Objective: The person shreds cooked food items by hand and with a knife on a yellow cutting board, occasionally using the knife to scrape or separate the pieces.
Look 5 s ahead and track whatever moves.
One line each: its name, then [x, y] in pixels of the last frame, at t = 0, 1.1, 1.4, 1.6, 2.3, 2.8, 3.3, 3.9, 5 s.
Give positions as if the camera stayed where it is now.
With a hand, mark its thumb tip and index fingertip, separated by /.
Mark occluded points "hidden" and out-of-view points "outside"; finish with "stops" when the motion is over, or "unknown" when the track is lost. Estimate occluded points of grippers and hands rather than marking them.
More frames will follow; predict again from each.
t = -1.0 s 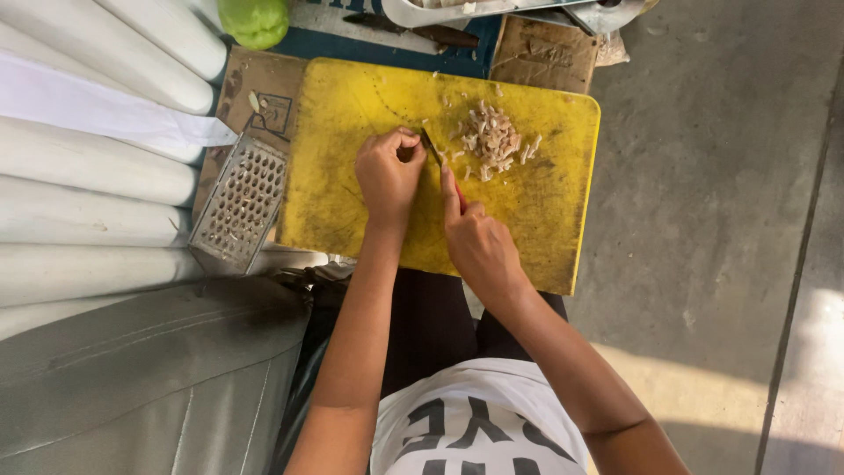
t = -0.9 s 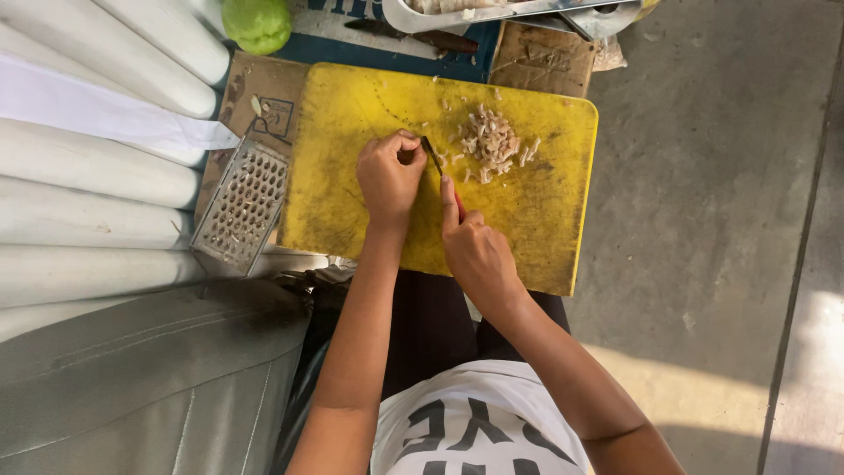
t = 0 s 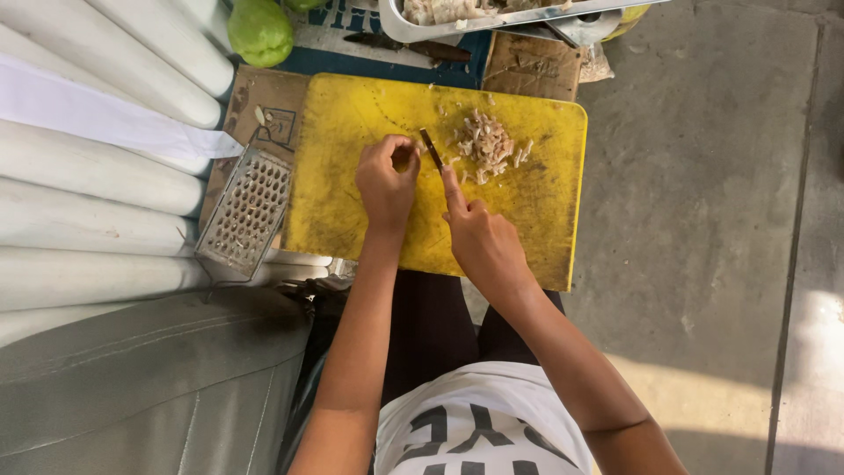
red utility knife: [451, 185] [449, 197] [456, 206] [466, 216] [451, 193] [453, 192] [462, 208] [457, 193] [465, 204]
right hand: [447, 216]/[452, 168] [464, 230]/[444, 181] [472, 241]/[452, 191] [481, 243]/[461, 199] [469, 224]/[452, 173] [476, 220]/[454, 172] [482, 239]/[462, 196] [459, 217]/[455, 170] [469, 231]/[466, 183]

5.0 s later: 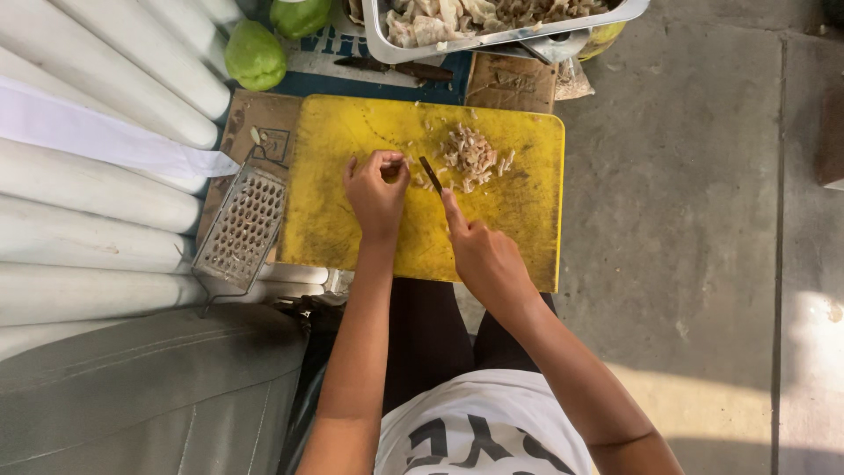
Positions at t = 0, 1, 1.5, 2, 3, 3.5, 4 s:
red utility knife: [450, 208] [444, 206] [486, 211] [426, 193] [339, 179] stops
pile of shredded meat: [470, 153] [470, 153] [470, 153] [470, 153] [469, 171] [472, 171] [464, 170]
left hand: [405, 162]/[400, 159] [404, 161]/[399, 160] [413, 168]/[411, 160] [376, 182]/[359, 154] [433, 150]/[428, 116] [447, 169]/[442, 146] [423, 167]/[428, 143]
right hand: [457, 237]/[452, 192] [466, 235]/[444, 191] [480, 241]/[485, 186] [449, 216]/[439, 174] [462, 176]/[466, 133] [506, 161]/[515, 128] [486, 140]/[484, 121]

